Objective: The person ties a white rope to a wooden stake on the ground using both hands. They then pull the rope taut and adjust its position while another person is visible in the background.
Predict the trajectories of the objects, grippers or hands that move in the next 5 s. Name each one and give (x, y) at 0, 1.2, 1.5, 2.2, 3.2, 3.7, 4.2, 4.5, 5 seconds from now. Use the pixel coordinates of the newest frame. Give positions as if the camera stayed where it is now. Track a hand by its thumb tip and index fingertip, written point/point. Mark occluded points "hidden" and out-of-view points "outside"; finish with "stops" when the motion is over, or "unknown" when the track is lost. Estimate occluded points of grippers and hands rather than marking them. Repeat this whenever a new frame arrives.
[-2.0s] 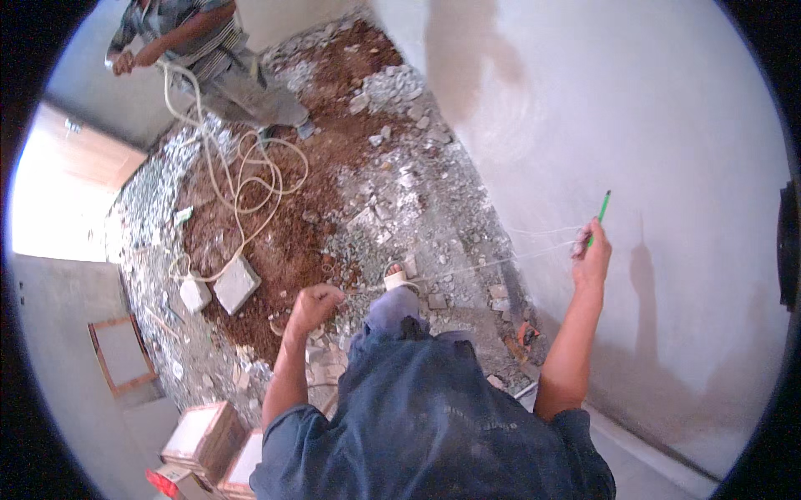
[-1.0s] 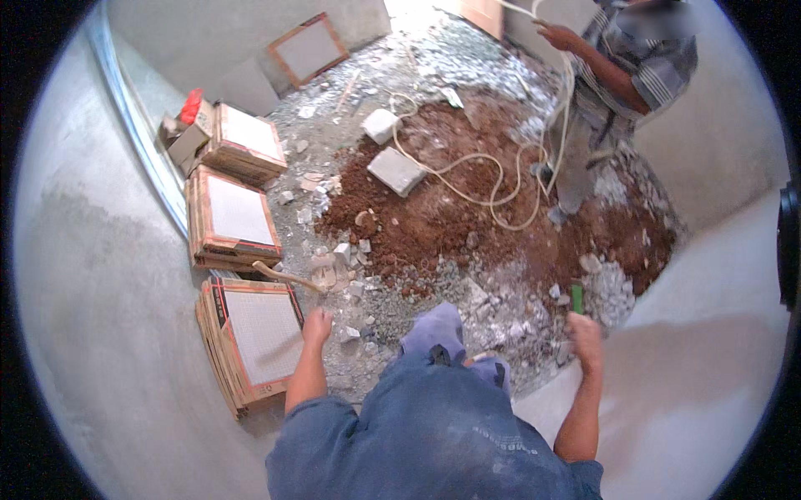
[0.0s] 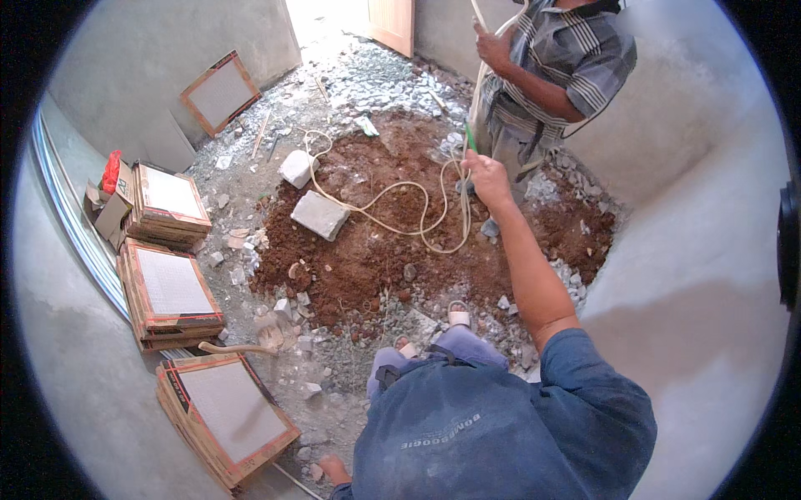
thin white rope: (388, 306) hidden hidden hidden hidden (403, 260) (477, 303) (514, 316) (532, 333)
green pencil: (471, 140) (512, 121) (496, 158) (576, 91) (595, 55) hidden hidden hidden hidden
left hand: (336, 448)/(337, 454) (372, 408)/(374, 414) (362, 409)/(364, 415) (353, 397)/(354, 403) (409, 376)/(411, 383) (431, 278)/(425, 278) (442, 342)/(438, 340) (434, 371)/(428, 369) (341, 382)/(335, 383)
right hand: (468, 152)/(464, 167) (508, 136)/(498, 138) (500, 173)/(490, 175) (583, 101)/(583, 101) (600, 51)/(599, 46) (440, 266)/(437, 280) (503, 229)/(494, 239) (567, 239)/(557, 245) (642, 261)/(637, 262)

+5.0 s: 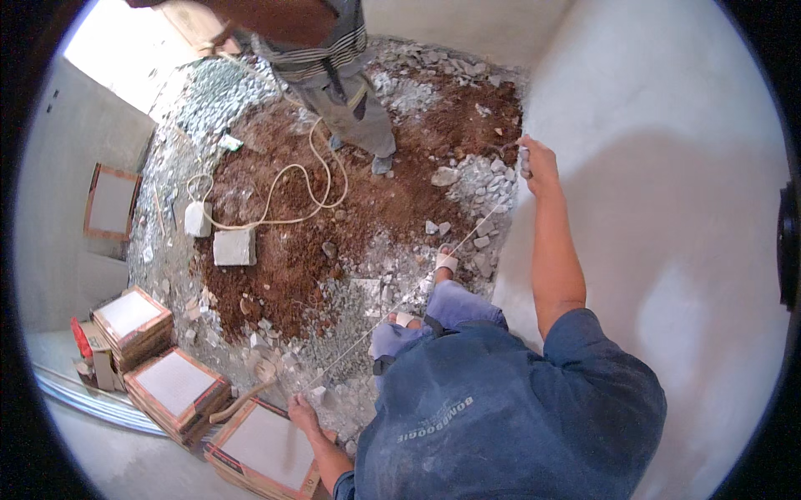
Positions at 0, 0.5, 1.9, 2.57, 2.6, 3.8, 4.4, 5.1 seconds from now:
thin white rope: (419, 282) (482, 204) (430, 32) (458, 9) (459, 8) (424, 15) (421, 16) (426, 4)
left hand: (300, 394)/(299, 396) (260, 371)/(258, 376) (417, 31)/(408, 27) (447, 9)/(443, 14) (449, 8)/(446, 13) outside outside outside
right hand: (524, 138)/(519, 142) (577, 104)/(571, 107) (431, 22)/(430, 29) (468, 5)/(468, 11) (470, 4)/(470, 9) outside (437, 2)/(439, 7) outside/(432, 0)

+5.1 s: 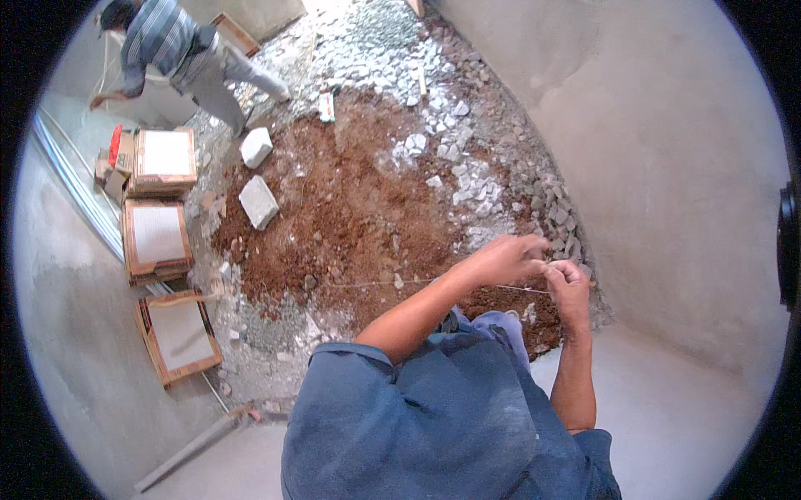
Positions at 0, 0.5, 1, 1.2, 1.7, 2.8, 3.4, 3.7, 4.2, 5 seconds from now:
thin white rope: (513, 287) (531, 303) (547, 305) (546, 295) (542, 293) (545, 291) (543, 296) (540, 297) (540, 298) (546, 301)
left hand: (547, 264)/(545, 247) (531, 302)/(531, 296) (545, 303)/(542, 301) (543, 292)/(542, 290) (533, 287)/(535, 284) (544, 291)/(543, 292) (543, 294)/(540, 296) (538, 297)/(536, 300) stops
right hand: (545, 272)/(544, 273) (537, 304)/(531, 306) (552, 303)/(549, 304) (548, 298)/(546, 300) (550, 298)/(547, 299) (545, 296)/(544, 296) (546, 301)/(547, 300) (552, 298)/(553, 297) (542, 300)/(542, 298) (561, 305)/(556, 303)

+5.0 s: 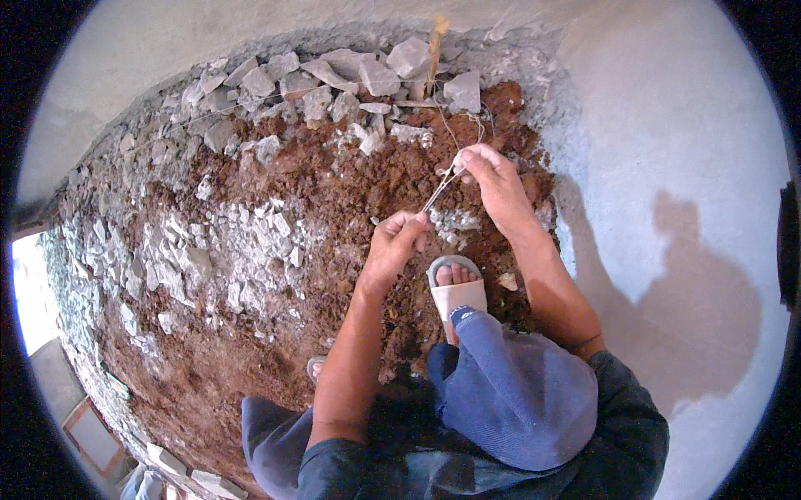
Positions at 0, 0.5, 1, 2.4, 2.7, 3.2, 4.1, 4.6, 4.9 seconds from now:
thin white rope: (437, 191) (437, 188) (444, 127) (452, 92) (458, 88) (434, 126) (445, 148) (446, 158) (441, 166)
left hand: (421, 216)/(426, 228) (415, 212)/(416, 220) (415, 172)/(414, 178) (415, 44)/(419, 52) (408, 32)/(415, 42) (414, 74)/(415, 84) (445, 170)/(442, 175) (447, 191)/(444, 188) (443, 213)/(442, 206)
right hand: (466, 154)/(455, 164) (466, 136)/(456, 152) (471, 54)/(461, 60) (462, 37)/(454, 33) (457, 29)/(453, 30) (439, 62)/(438, 65) (443, 92)/(450, 95) (430, 106)/(445, 115) (432, 98)/(443, 103)

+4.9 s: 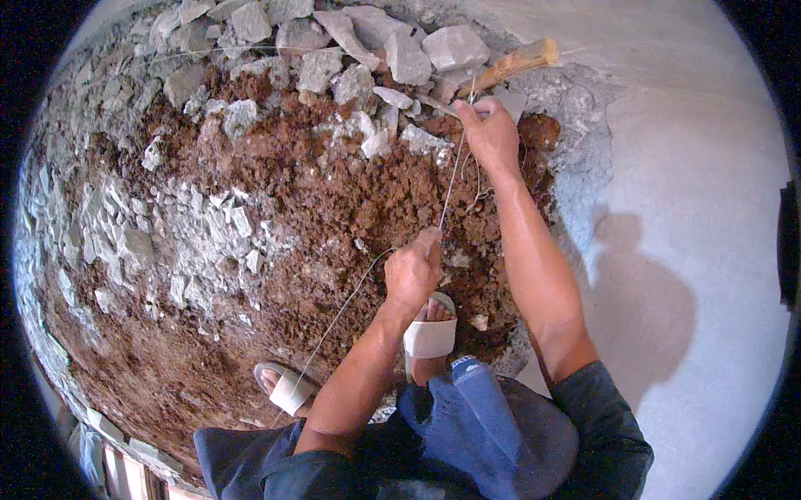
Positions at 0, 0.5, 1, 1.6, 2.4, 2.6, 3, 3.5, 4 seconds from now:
thin white rope: (449, 190) (448, 192) (454, 195) (452, 199) (502, 200) (564, 131) (479, 189) (497, 190) (508, 164)
left hand: (437, 245)/(436, 235) (434, 248)/(435, 236) (443, 253)/(443, 238) (437, 254)/(439, 239) (453, 139)/(450, 135) (453, 117)/(448, 121) (488, 90)/(498, 59) (488, 126)/(534, 64) (499, 69)/(496, 20)
right hand: (465, 107)/(472, 114) (469, 102)/(473, 107) (470, 105)/(472, 109) (467, 131)/(460, 135) (550, 259)/(542, 244) (607, 165)/(603, 153) (497, 122)/(495, 97) (508, 100)/(494, 98) (560, 45)/(539, 56)

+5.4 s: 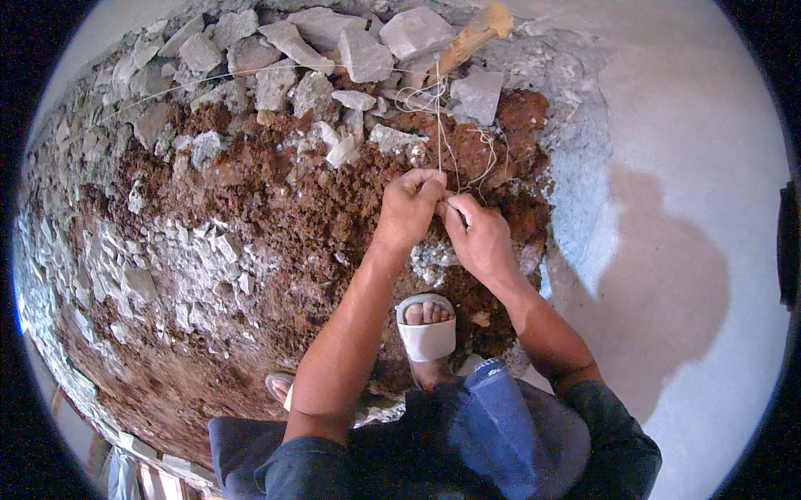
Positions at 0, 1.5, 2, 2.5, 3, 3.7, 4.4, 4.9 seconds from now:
thin white rope: (439, 144) (458, 198) (458, 206) (432, 222) (377, 228) (460, 215) (432, 220) (434, 222)
left hand: (441, 177)/(446, 183) (453, 266)/(453, 262) (450, 282)/(450, 278) (429, 287)/(436, 285) (369, 273)/(377, 269) (436, 288)/(440, 278) (412, 301)/(419, 287) (414, 297)/(419, 283)
right hand: (446, 211)/(450, 206) (445, 86)/(454, 85) (452, 87)/(461, 87) (434, 96)/(444, 98) (636, 111)/(640, 111) (456, 82)/(457, 83) (437, 83)/(435, 85) (447, 81)/(447, 81)

